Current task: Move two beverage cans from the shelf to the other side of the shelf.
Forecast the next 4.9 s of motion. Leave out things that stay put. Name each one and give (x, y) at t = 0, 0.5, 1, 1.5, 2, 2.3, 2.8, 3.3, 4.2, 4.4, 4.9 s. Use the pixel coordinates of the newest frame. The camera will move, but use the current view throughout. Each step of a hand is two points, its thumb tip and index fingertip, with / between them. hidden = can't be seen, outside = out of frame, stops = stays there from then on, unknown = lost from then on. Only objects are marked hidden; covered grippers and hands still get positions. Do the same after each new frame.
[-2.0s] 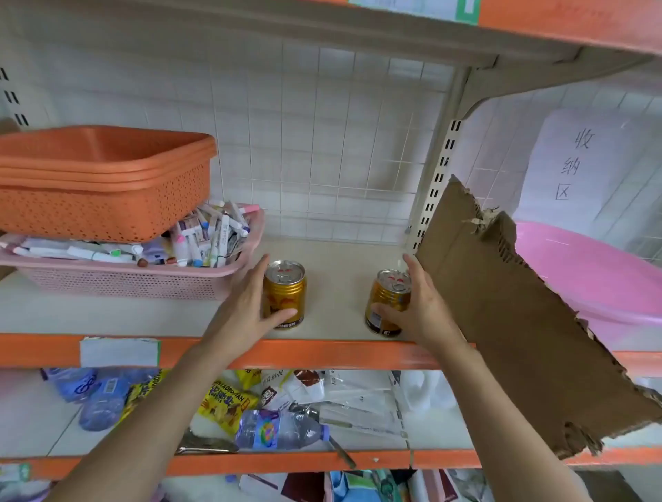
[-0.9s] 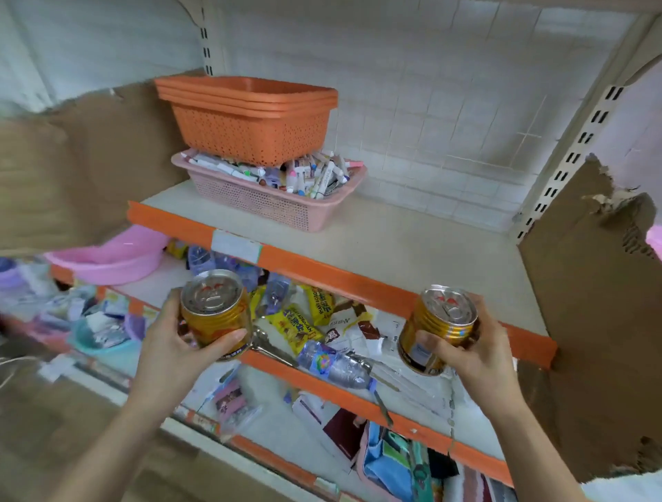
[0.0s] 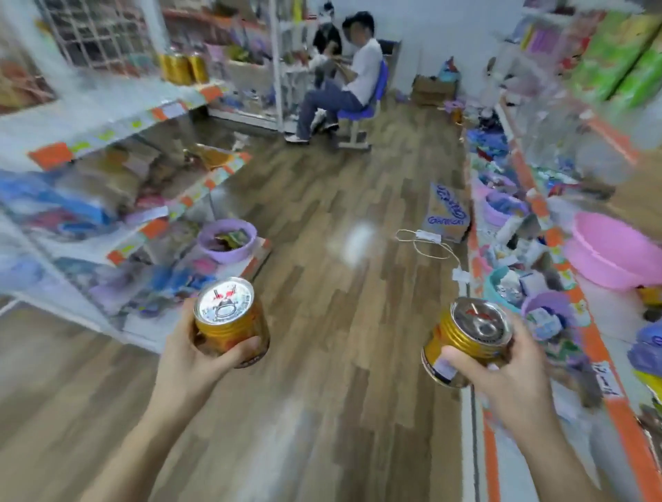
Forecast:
gold beverage can: (232, 321) outside outside outside outside outside outside outside outside outside outside
gold beverage can: (465, 342) (105, 282) outside outside outside outside outside outside outside outside outside
left hand: (258, 353)/(233, 301) outside outside outside outside outside outside outside outside outside outside
right hand: (436, 358)/(464, 315) (88, 312)/(95, 259) outside outside outside outside outside outside outside outside outside

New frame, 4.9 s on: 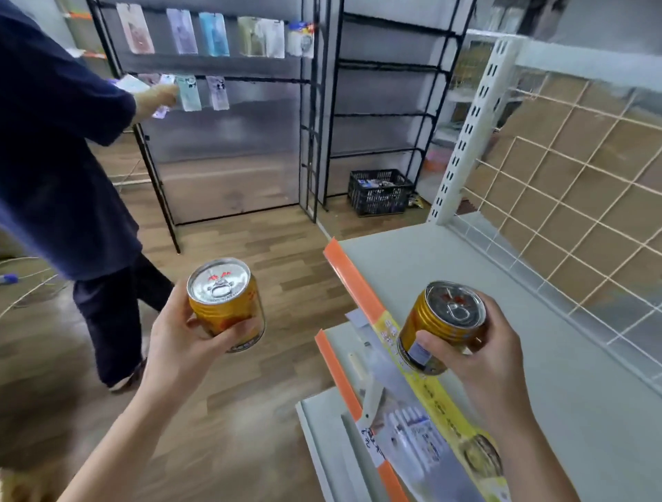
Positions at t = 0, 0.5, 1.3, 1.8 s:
gold beverage can: (227, 303) (335, 202) (371, 227) (361, 220)
gold beverage can: (442, 326) (433, 252) (402, 235) (392, 214)
left hand: (266, 328)/(231, 284) (342, 222)/(343, 194) (365, 241)/(383, 221) (358, 230)/(376, 207)
right hand: (409, 343)/(441, 296) (409, 255)/(446, 239) (381, 234)/(420, 225) (385, 206)/(421, 211)

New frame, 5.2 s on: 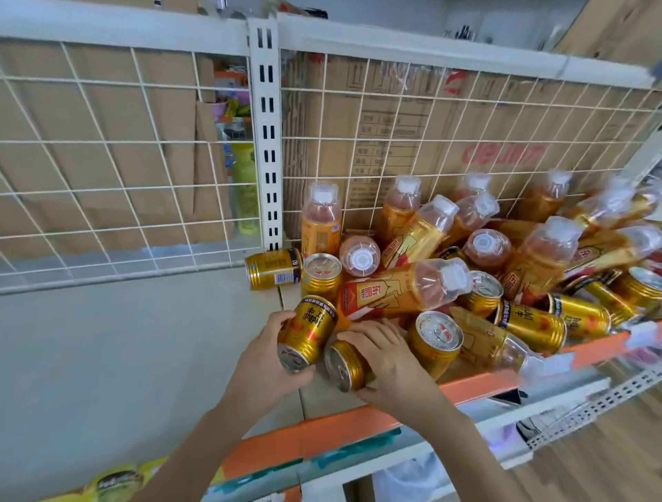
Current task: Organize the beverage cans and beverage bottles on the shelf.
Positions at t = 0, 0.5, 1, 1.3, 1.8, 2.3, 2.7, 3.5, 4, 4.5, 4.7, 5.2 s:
gold beverage can: (306, 332) (307, 323) (329, 319) (328, 313) stops
gold beverage can: (352, 362) (366, 351) stops
orange drink bottle: (401, 289) (401, 289) (401, 289) (401, 289) (405, 289) (397, 286) (385, 276) (380, 275) stops
orange drink bottle: (358, 258) (358, 258) (358, 258) (358, 258) (357, 259) (364, 245) (369, 227) (363, 212) stops
left hand: (314, 370)/(299, 312) (315, 340)/(312, 288) (330, 321)/(344, 293) (321, 333)/(333, 291) (361, 273)/(374, 232) (377, 240)/(383, 205) (371, 196)/(387, 167) (328, 217)/(339, 182) (269, 286)/(255, 260) (275, 277)/(255, 237) (283, 280)/(279, 235) (290, 274)/(275, 229)
right hand: (350, 393)/(338, 335) (344, 365)/(368, 320) (341, 366)/(371, 321) (363, 358)/(386, 309) (415, 294)/(449, 259) (404, 275)/(433, 244) (379, 259)/(399, 215) (371, 265)/(390, 221) (370, 262)/(396, 229) (371, 263)/(400, 227) stops

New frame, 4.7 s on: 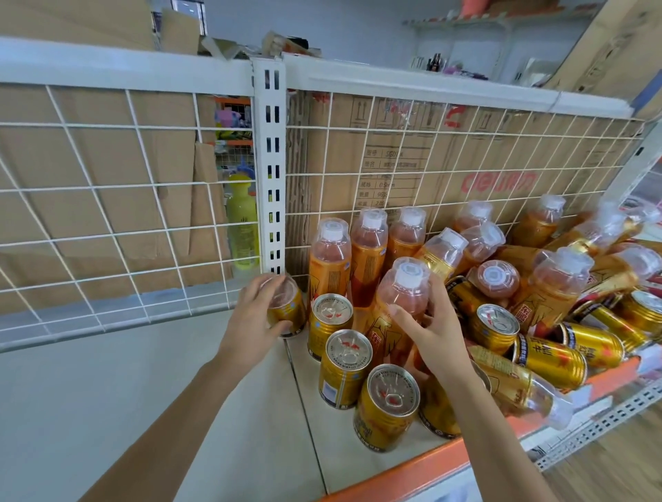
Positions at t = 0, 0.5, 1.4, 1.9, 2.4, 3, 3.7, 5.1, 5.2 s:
orange drink bottle: (397, 312) (395, 311) (416, 321) (417, 320) (428, 317) (432, 305) stops
orange drink bottle: (439, 257) (439, 257) (439, 257) (440, 279) (422, 274) (440, 267) stops
orange drink bottle: (507, 383) (507, 383) (507, 383) (507, 383) (507, 383) (507, 383) (478, 378) (444, 332) (451, 332)
left hand: (289, 323)/(282, 274) (297, 316)/(278, 269) (436, 277)/(430, 251) (426, 281)/(407, 261) (436, 278)/(427, 260) (456, 296)/(432, 260) (556, 423)/(543, 358) (493, 304)/(473, 266) (503, 306)/(486, 266)
right hand: (387, 305)/(414, 265) (387, 303)/(414, 263) (471, 260)/(471, 231) (433, 256)/(432, 220) (405, 269)/(400, 225) (499, 289)/(493, 260) (521, 345)/(507, 319) (515, 354)/(504, 320) (516, 357)/(508, 324)

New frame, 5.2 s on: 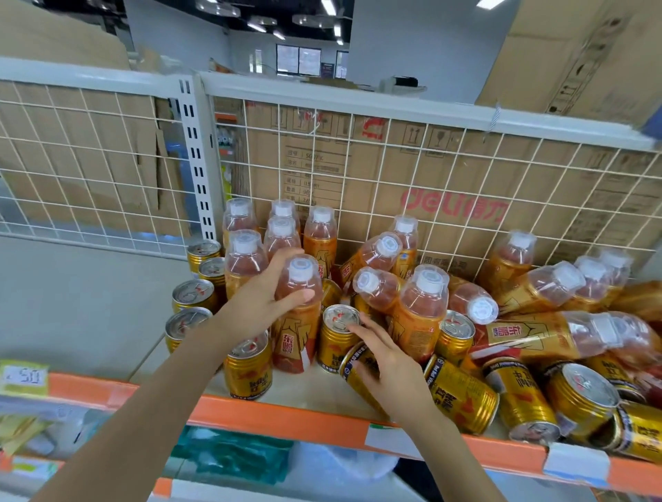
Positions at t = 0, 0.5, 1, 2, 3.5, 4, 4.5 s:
orange drink bottle: (297, 316) (292, 311) (295, 299) stops
orange drink bottle: (368, 261) (368, 261) (363, 256) (353, 247) stops
orange drink bottle: (375, 292) (375, 292) (375, 292) (375, 292) (438, 262) (421, 270) (421, 270)
left hand: (309, 290)/(307, 251) (295, 252)/(308, 248) (317, 224)/(329, 196) (319, 234)/(332, 204) (333, 249)/(346, 238) (328, 243)/(339, 245) (295, 236)/(310, 219)
right hand: (353, 365)/(346, 324) (360, 292)/(353, 265) (379, 252)/(379, 225) (356, 227)/(347, 203) (432, 258)/(427, 238) (408, 243)/(399, 222) (333, 280)/(331, 273)

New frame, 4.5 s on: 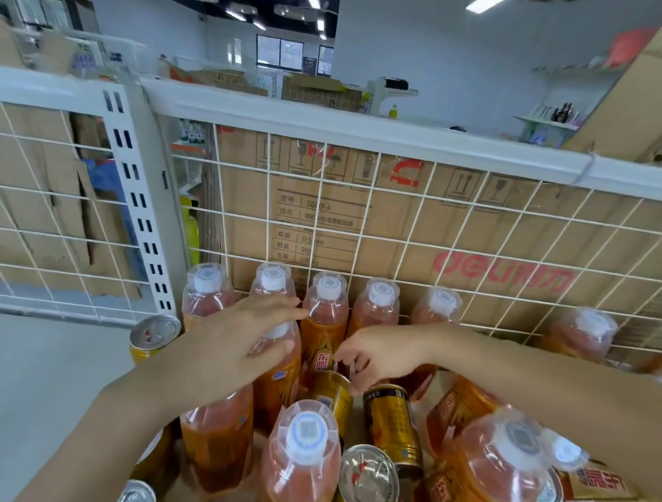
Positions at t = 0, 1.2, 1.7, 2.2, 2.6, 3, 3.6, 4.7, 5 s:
gold beverage can: (392, 426) (392, 426) (392, 426) (392, 426) (406, 430) (400, 432) (405, 423) (417, 433) (417, 433)
right hand: (346, 391)/(339, 366) (339, 414)/(314, 364) (331, 398)/(312, 359) (434, 371)/(419, 327) (541, 426)/(498, 358) (527, 427)/(469, 360) (543, 435)/(475, 375) (575, 492)/(570, 443) outside

